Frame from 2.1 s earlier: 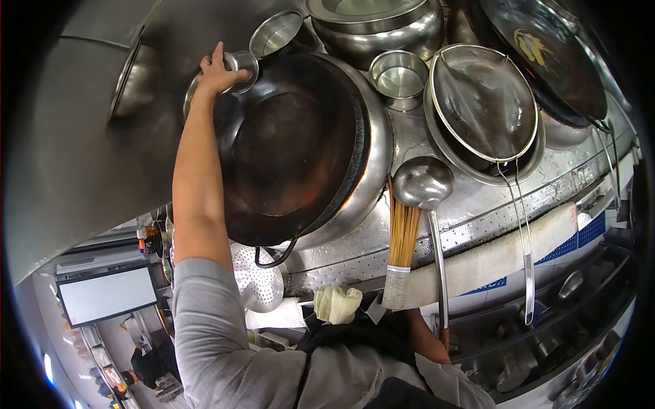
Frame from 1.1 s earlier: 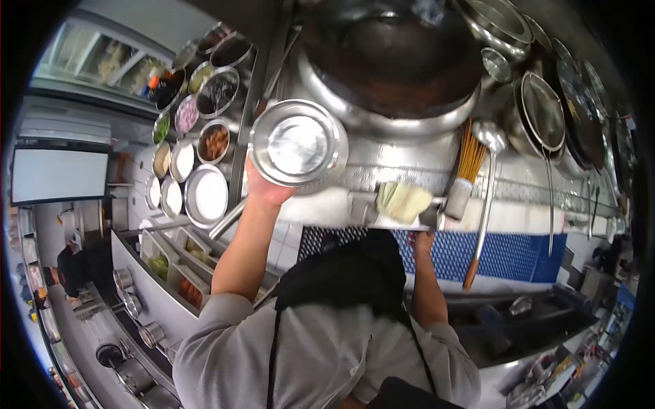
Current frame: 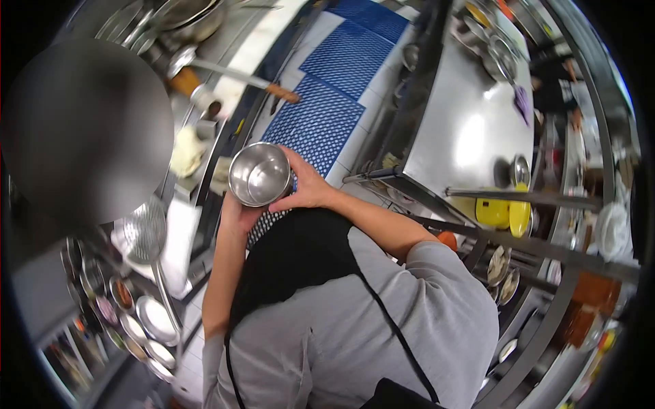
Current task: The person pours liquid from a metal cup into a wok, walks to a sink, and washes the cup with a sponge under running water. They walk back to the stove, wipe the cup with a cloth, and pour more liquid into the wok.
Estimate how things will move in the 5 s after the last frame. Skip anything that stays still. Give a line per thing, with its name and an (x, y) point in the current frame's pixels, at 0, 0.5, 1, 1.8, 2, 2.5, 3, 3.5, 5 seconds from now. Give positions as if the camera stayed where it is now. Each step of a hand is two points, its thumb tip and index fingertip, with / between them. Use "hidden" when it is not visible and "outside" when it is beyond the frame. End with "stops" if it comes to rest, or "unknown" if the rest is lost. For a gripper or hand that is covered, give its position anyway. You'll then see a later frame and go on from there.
small steel cup: (260, 174) (444, 118) (451, 122) stops
pale yellow cloth: (221, 175) (221, 175) (233, 179) (233, 190) (245, 188) (251, 192) (245, 186) (243, 188) (235, 172)
left hand: (239, 171)/(257, 163) (228, 183)/(233, 190) (243, 184)/(238, 182) (232, 196)/(237, 187) (225, 184)/(236, 177) (233, 170)/(254, 163) (258, 172)/(263, 179) (246, 188)/(250, 184) (255, 180)/(255, 183)
right hand: (274, 209)/(276, 147) (425, 123)/(456, 127) (416, 143)/(445, 142) (234, 210)/(239, 206) (209, 178)/(212, 192) (233, 153)/(240, 154) (235, 177)/(242, 176) (247, 227)/(243, 222) (231, 184)/(233, 187)

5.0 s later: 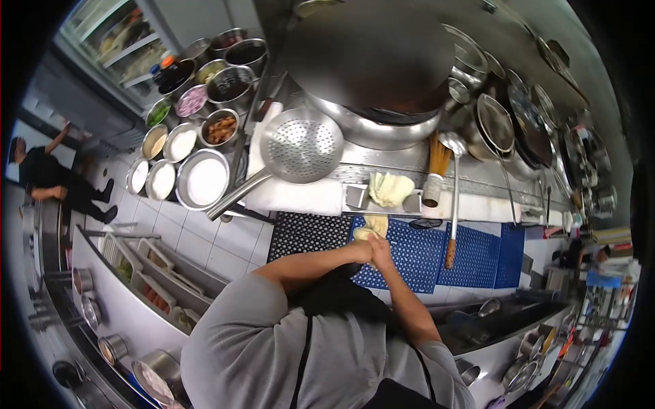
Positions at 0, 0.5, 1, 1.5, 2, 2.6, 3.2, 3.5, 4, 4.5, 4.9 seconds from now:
pale yellow cloth: (372, 229) (364, 229) (370, 233) (379, 241) (366, 221) stops
steel ladle with wooden handle: (455, 194) (455, 194) (455, 194) (455, 194) (455, 194) (455, 194) (455, 194) (455, 194) (455, 194) (451, 182) (447, 165)
left hand: (379, 259)/(373, 257) (419, 227)/(407, 232) (430, 243)/(427, 236) (331, 276)/(334, 269) (247, 257)/(245, 256) (296, 266)/(296, 263) (270, 247)/(267, 246) (318, 248)/(315, 246) (417, 257)/(415, 254) (432, 209)/(442, 195) (447, 201)/(454, 185)
right hand: (369, 237)/(363, 237) (396, 235)/(382, 226) (394, 240)/(381, 231) (398, 249)/(386, 239) (364, 299)/(369, 299) (356, 275)/(352, 271) (363, 304)/(364, 302) (379, 299)/(378, 297) (443, 279)/(431, 275) (451, 238)/(449, 231) (438, 225)/(438, 216)

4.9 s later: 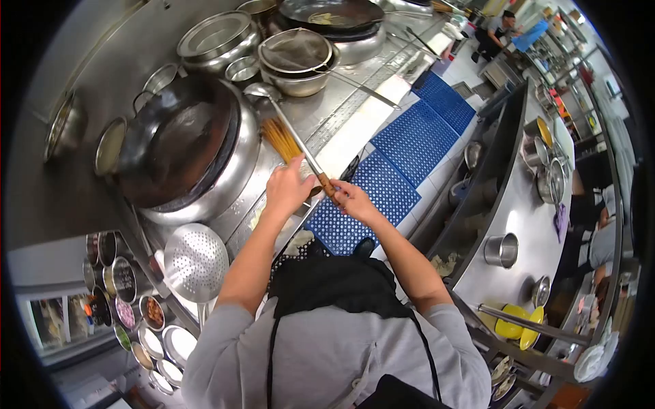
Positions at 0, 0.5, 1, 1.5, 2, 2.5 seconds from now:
left hand: (313, 180)/(305, 159) (348, 207)/(363, 191) (369, 244)/(387, 238) (350, 265)/(359, 263) (331, 263)/(326, 261) (373, 276)/(372, 269)
right hand: (336, 193)/(331, 184) (379, 233)/(379, 227) (396, 309)/(394, 309) (402, 278)/(404, 274) (474, 278)/(475, 275) (476, 280)/(477, 277)

